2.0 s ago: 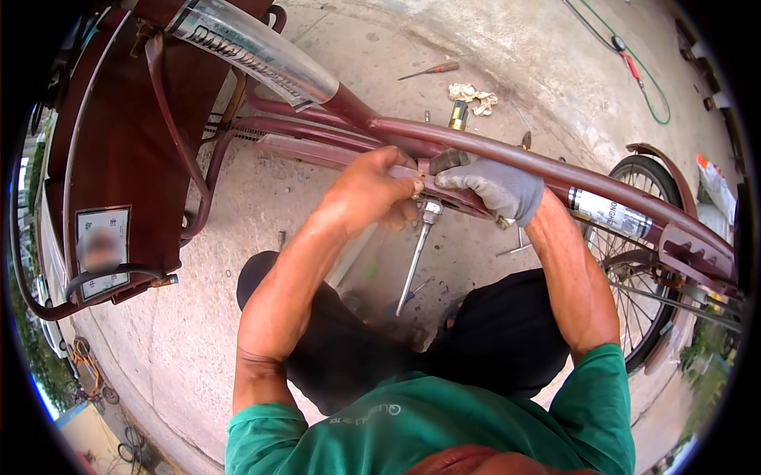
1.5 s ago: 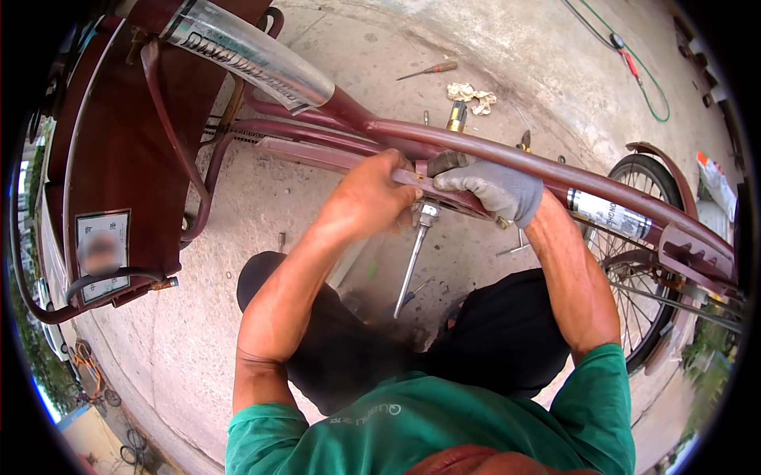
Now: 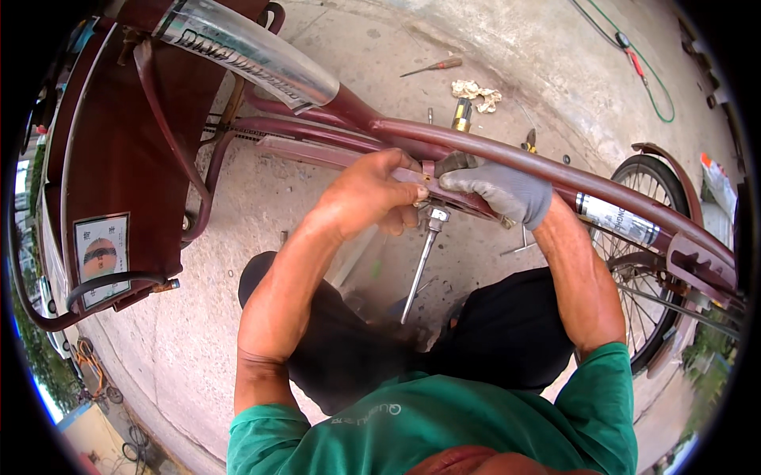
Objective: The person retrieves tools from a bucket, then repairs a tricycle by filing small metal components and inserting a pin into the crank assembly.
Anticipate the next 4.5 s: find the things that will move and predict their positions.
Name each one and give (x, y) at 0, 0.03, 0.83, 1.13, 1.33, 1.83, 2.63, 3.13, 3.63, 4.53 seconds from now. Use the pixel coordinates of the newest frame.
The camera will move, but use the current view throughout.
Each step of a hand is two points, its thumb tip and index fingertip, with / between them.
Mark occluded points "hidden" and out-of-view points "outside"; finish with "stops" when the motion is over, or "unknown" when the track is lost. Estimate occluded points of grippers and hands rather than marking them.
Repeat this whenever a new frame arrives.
left hand: (422, 192)/(418, 180) (423, 192)/(418, 180) (422, 191)/(418, 182) (425, 195)/(420, 183) (425, 195)/(418, 183) (421, 195)/(415, 182) (409, 207)/(407, 186) (412, 202)/(410, 182) (411, 203)/(412, 185) (402, 197)/(395, 170)
right hand: (445, 178)/(444, 189) (444, 178)/(444, 189) (446, 177)/(441, 187) (446, 177)/(441, 184) (444, 178)/(437, 183) (443, 177)/(432, 178) stops

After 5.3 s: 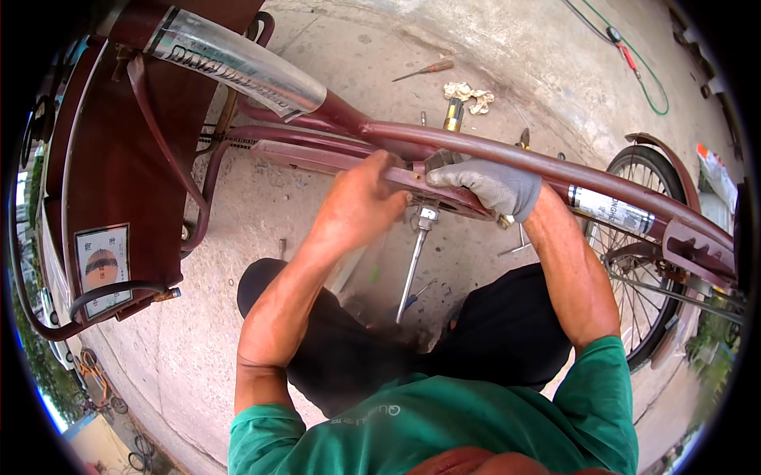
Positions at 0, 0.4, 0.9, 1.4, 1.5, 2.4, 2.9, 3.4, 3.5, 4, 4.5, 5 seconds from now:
left hand: (402, 197)/(394, 168) (403, 199)/(394, 169) (399, 197)/(394, 167) (400, 200)/(397, 166) (400, 202)/(397, 165) (396, 184)/(402, 173) (405, 188)/(413, 175) (405, 188)/(418, 174) (404, 187)/(418, 174) (407, 187)/(409, 173) (409, 182)/(413, 169) (407, 186)/(400, 178)
right hand: (431, 176)/(422, 175) (430, 174)/(424, 177) (430, 176)/(429, 184) (433, 176)/(433, 186) (432, 177)/(433, 187) (428, 176)/(423, 189) (435, 178)/(446, 196) (433, 180)/(441, 195) (434, 181)/(442, 195) (433, 182)/(434, 194) (434, 184)/(436, 193) (429, 198)/(426, 199)

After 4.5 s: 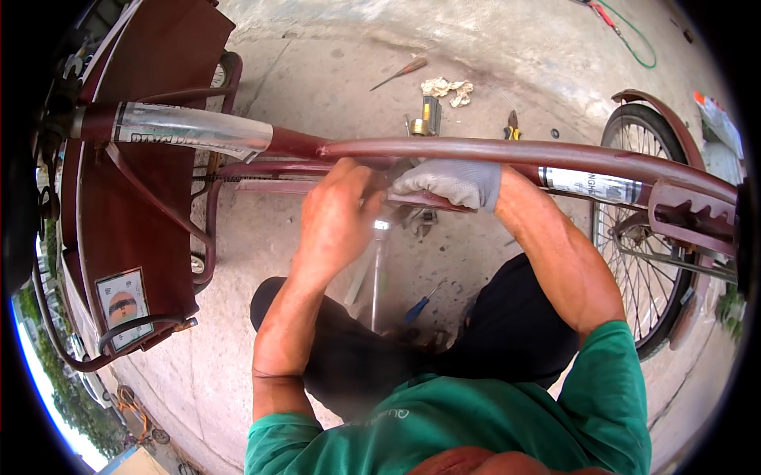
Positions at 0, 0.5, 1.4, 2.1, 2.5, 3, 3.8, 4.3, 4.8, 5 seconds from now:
maroon metal chain guard: (359, 190) (352, 199) (353, 197) (351, 199) (353, 197) (353, 197) (348, 202) (344, 195) stops
left hand: (371, 198)/(372, 185) (371, 202)/(361, 196) (367, 202)/(361, 197) (367, 202)/(367, 192) (373, 201)/(366, 194) (369, 201)/(364, 195) (370, 202)/(362, 197) (376, 198)/(367, 191) (377, 195)/(369, 190) (379, 194)/(372, 188)
right hand: (397, 195)/(402, 203) (395, 210)/(395, 210) (390, 200)/(383, 206) (391, 202)/(386, 207) (390, 200)/(383, 203) (387, 197)/(387, 205) (397, 203)/(390, 206) (403, 193)/(395, 199) (406, 184)/(395, 187) (410, 187)/(398, 190)

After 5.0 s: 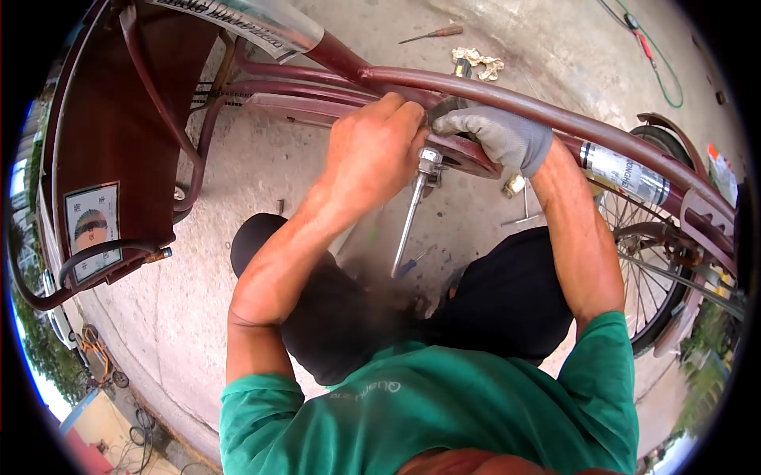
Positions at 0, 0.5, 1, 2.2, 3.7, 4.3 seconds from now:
blue-handled screwdriver: (413, 262) (413, 262) (413, 262) (407, 236) (416, 142) (461, 127)
left hand: (420, 132)/(414, 124) (415, 134)/(407, 127) (395, 150)/(391, 142) (394, 247)/(388, 237) (364, 143)/(334, 109) (381, 127)/(389, 87)
right hand: (449, 135)/(434, 135) (439, 130)/(426, 135) (428, 136)/(417, 145) (440, 127)/(425, 128) (433, 128)/(382, 86) (435, 129)/(381, 82)

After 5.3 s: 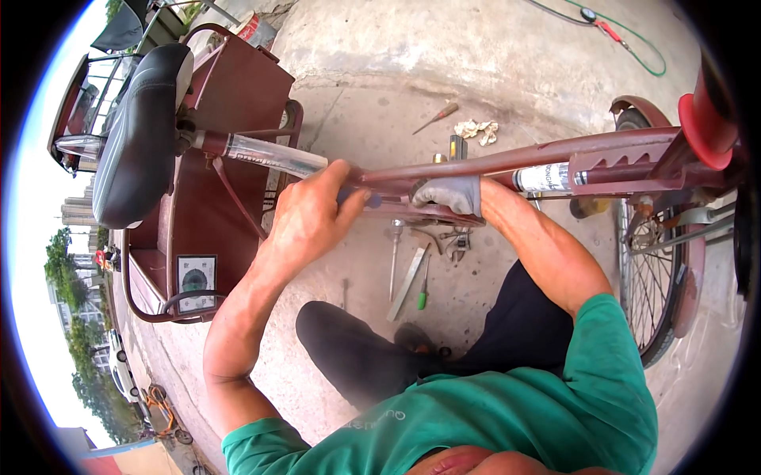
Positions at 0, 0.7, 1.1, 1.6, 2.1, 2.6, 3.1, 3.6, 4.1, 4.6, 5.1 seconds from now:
blue-handled screwdriver: (372, 199) (373, 194) (375, 187) (371, 190) (373, 199) (372, 195) (366, 174) (389, 185) (318, 261) hidden hidden
left hand: (358, 202)/(352, 169) (372, 203)/(373, 164) (372, 192)/(359, 163) (364, 199)/(355, 166) (373, 212)/(370, 176) (383, 199)/(384, 157) (373, 168)/(375, 153) (391, 174)/(403, 169) (259, 249)/(281, 237) (410, 290)/(411, 291) (436, 303)/(435, 297)
right hand: (419, 210)/(378, 186) (410, 202)/(377, 184) (419, 207)/(379, 184) (413, 202)/(378, 182) (421, 207)/(385, 189) (423, 203)/(410, 203) (417, 193)/(402, 192) (424, 203)/(417, 207) (416, 208)/(386, 191) (417, 205)/(412, 207) (419, 204)/(412, 205)

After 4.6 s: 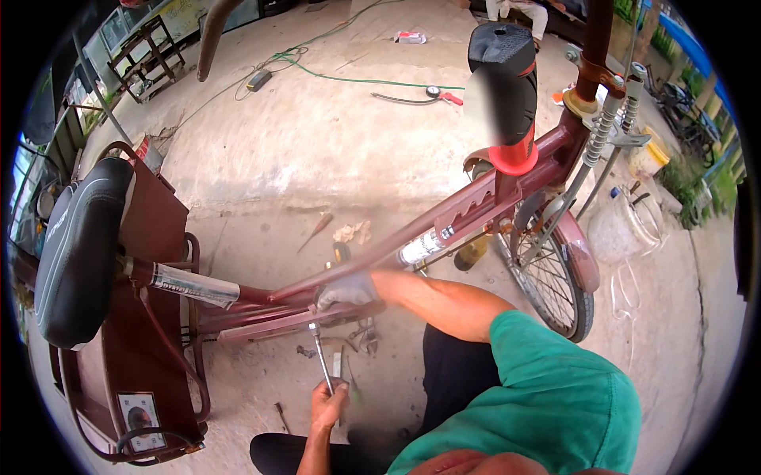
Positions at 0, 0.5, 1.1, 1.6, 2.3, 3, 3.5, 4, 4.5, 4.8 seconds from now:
dark T-handle socket wrench: hidden hidden hidden hidden hidden hidden (372, 323) (370, 331) (304, 394) (269, 425)
left hand: (345, 388)/(345, 390) (373, 393)/(369, 388) (373, 393)/(367, 387) (375, 394)/(368, 388) (375, 395)/(369, 389) (374, 367)/(366, 358) (377, 341)/(366, 327) (379, 356)/(373, 346) (315, 393)/(306, 394) (202, 418)/(202, 424)

